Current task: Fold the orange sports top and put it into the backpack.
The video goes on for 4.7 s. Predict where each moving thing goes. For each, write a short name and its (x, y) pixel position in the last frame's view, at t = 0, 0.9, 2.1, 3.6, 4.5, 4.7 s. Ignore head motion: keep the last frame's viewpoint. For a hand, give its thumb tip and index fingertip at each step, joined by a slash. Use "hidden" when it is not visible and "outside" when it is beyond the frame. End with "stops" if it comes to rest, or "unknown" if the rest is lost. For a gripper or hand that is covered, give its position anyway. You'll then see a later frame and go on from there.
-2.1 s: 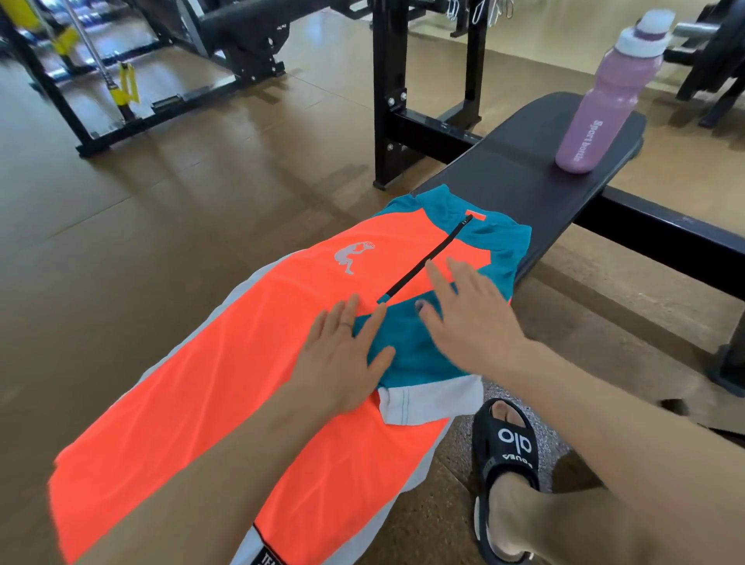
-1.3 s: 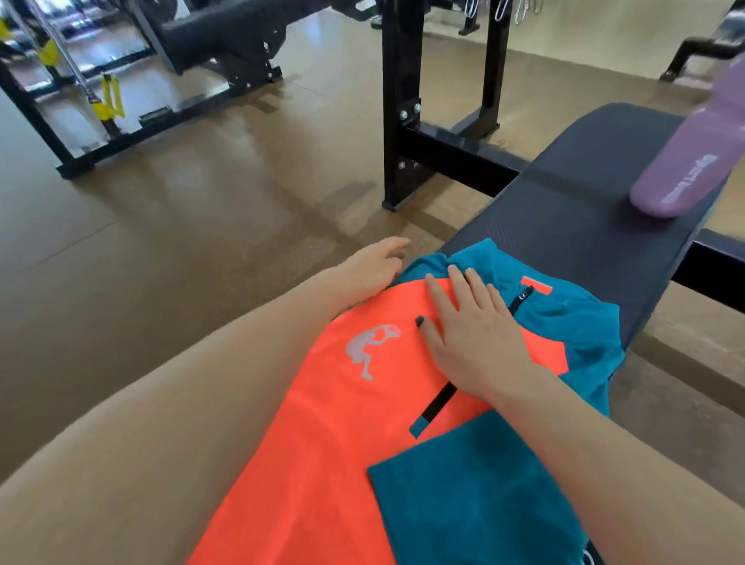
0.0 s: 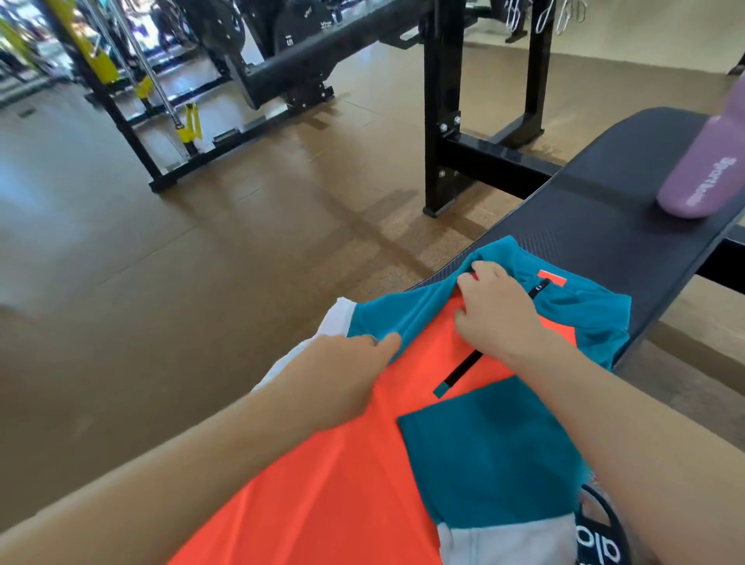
orange sports top: (372, 448) (364, 473) (315, 558) outside (448, 455) (471, 415)
left hand: (365, 365)/(383, 349) (253, 496)/(265, 439) outside outside (390, 275)/(372, 286) (441, 240)/(421, 248)
right hand: (460, 305)/(464, 289) (330, 489)/(332, 456) outside outside (582, 407)/(574, 408) (622, 353)/(619, 365)

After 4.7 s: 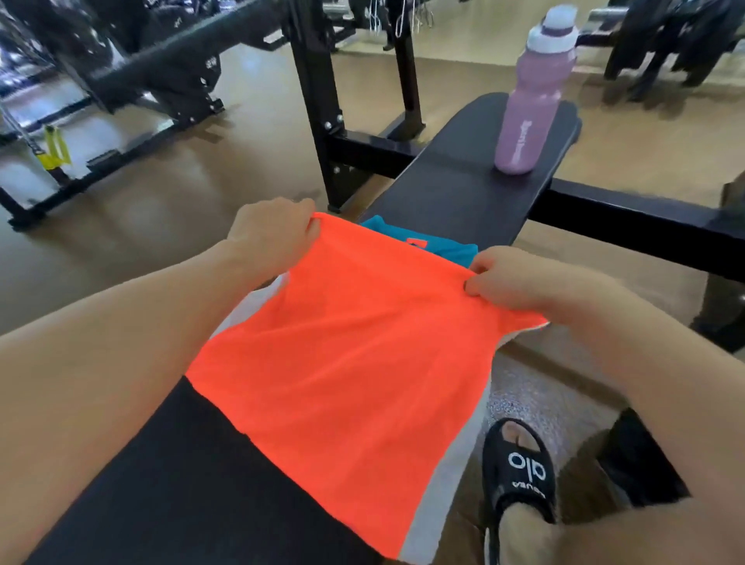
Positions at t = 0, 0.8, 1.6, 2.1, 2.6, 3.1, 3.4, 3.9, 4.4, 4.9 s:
orange sports top: (361, 361) (384, 337) (363, 346) (355, 376) (236, 463) (145, 454) (200, 532) (226, 557) (232, 540) (241, 526)
left hand: (314, 212)/(299, 223) (340, 209)/(332, 214) (289, 379)/(221, 384) (268, 406)/(277, 393) (10, 444)/(42, 436) outside outside outside outside (50, 557)/(55, 560)
right hand: (471, 281)/(474, 292) (455, 243)/(491, 251) (394, 257)/(417, 237) (392, 288)/(405, 279) (283, 305)/(278, 305) (307, 403)/(304, 364) (324, 446)/(332, 393) (323, 443)/(329, 392) (330, 407)/(285, 365) (280, 383)/(298, 346)

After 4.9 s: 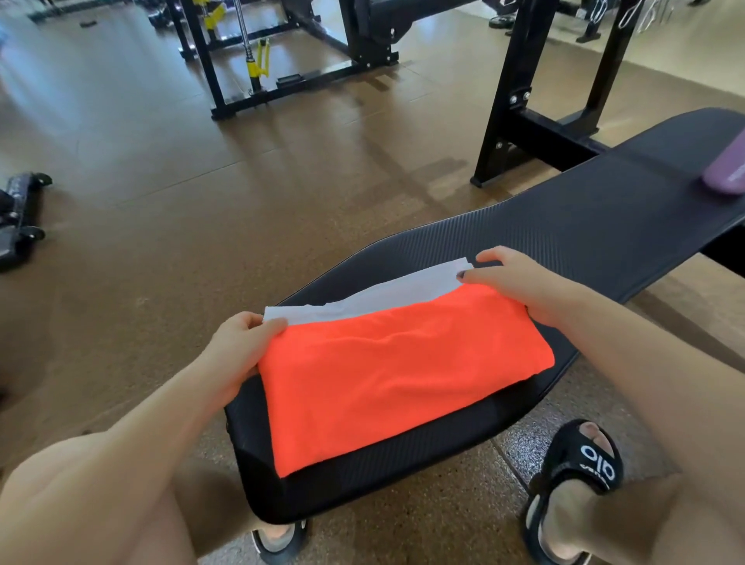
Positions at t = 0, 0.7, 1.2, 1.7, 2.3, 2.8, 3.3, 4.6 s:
orange sports top: (398, 363) (396, 361) (397, 356) (376, 367) (384, 362) (394, 350) (453, 340) (457, 325)
left hand: (287, 319)/(280, 326) (269, 325)/(278, 298) (263, 318)/(274, 319) (356, 349)/(354, 307) (300, 354)/(237, 331) (311, 364)/(302, 368) (492, 278)/(432, 265) (480, 378)/(419, 309)
right hand: (459, 278)/(471, 261) (478, 267)/(455, 247) (463, 259)/(448, 252) (378, 314)/(370, 281) (405, 319)/(409, 284) (369, 363)/(367, 324) (509, 262)/(466, 270) (482, 310)/(485, 268)

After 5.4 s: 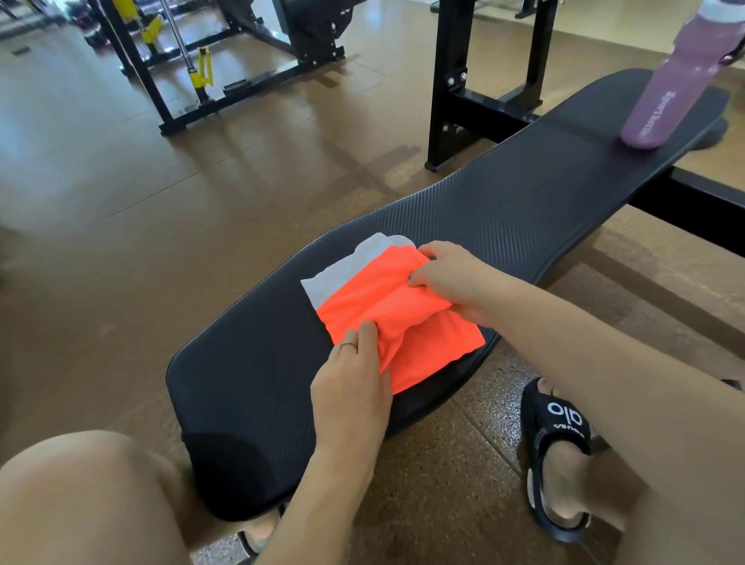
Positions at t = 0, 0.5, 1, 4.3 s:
orange sports top: (390, 312) (396, 317) (383, 321) outside
left hand: (374, 376)/(369, 350) (379, 397)/(403, 339) (396, 407)/(426, 361) outside/(698, 507)
right hand: (412, 283)/(406, 266) (441, 296)/(434, 268) (405, 303)/(383, 259) outside

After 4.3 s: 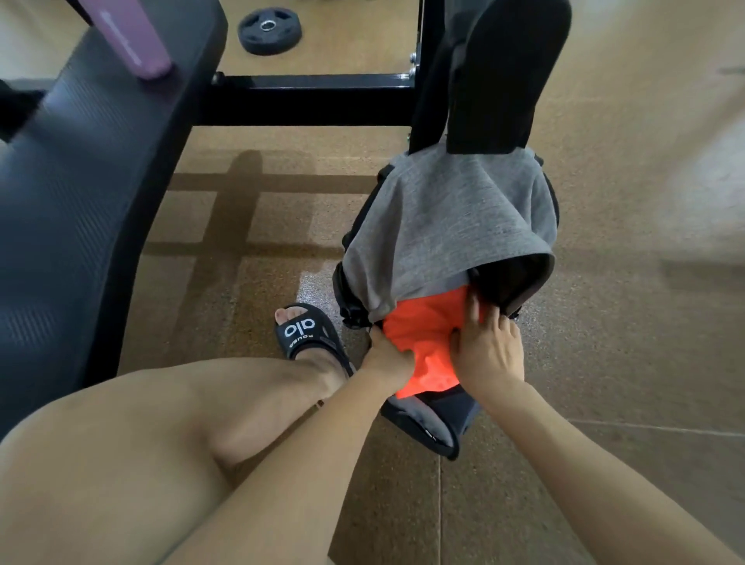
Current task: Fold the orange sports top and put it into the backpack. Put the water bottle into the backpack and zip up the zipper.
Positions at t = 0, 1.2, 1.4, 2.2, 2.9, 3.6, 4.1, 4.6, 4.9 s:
orange sports top: (428, 338) hidden hidden (440, 388) stops
purple water bottle: (126, 29) outside outside (75, 95) (53, 106) (270, 245) (549, 385) (579, 325) (611, 279)
left hand: (406, 353)/(372, 331) (126, 189)/(69, 139) (124, 183)/(100, 163) (36, 163)/outside outside (257, 380)/(217, 224) (567, 530)/(588, 366) (631, 388)/(678, 296) (632, 325)/(678, 253)
right hand: (457, 332)/(473, 299) (64, 65)/(146, 38) (92, 54)/(167, 24) (36, 198)/(61, 127) outside (30, 364)/(138, 234) (567, 478)/(667, 427) (721, 328)/(703, 315) (529, 328)/(515, 314)

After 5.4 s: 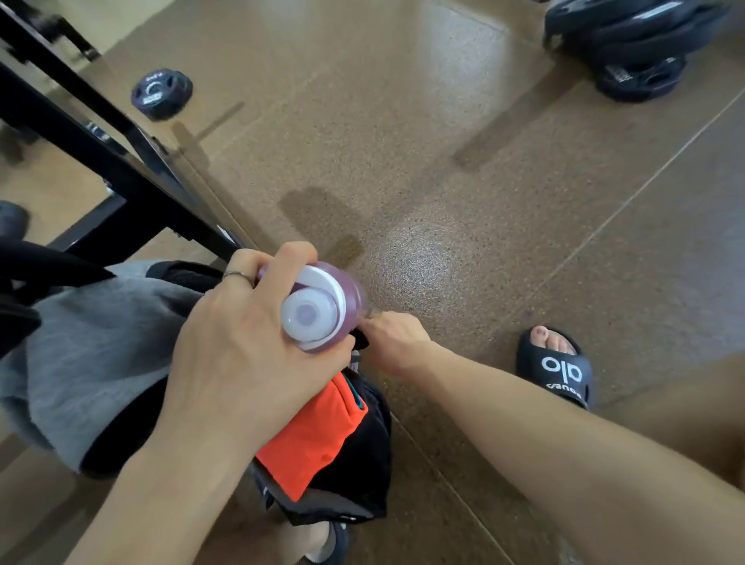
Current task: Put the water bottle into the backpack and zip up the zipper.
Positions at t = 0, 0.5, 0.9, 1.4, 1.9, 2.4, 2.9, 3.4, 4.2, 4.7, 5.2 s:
purple water bottle: (322, 306) (451, 564) outside (411, 507) (415, 513) (388, 466) (398, 472) (361, 348) (328, 413) stops
gray and black backpack: (175, 367) (243, 376) (250, 399) (248, 399) (260, 386) (255, 391) (255, 387) (223, 362) (226, 378) (225, 408) (239, 417)
left hand: (345, 348)/(318, 269) (399, 443)/(384, 351) (391, 442)/(400, 382) (393, 430)/(392, 367) (402, 438)/(423, 380) (400, 437)/(380, 354) (385, 440)/(360, 388) (354, 368)/(358, 346) (321, 382)/(322, 329) (311, 392)/(318, 362) (321, 377)/(340, 351)
right hand: (373, 342)/(363, 336) (444, 364)/(427, 356) (444, 370)/(433, 363) (444, 375)/(434, 364) (452, 376)/(441, 373) (450, 369)/(431, 363) (446, 377)/(426, 373) (434, 374)/(426, 378) (375, 363)/(356, 349) (367, 396)/(365, 395) (384, 385)/(398, 404)

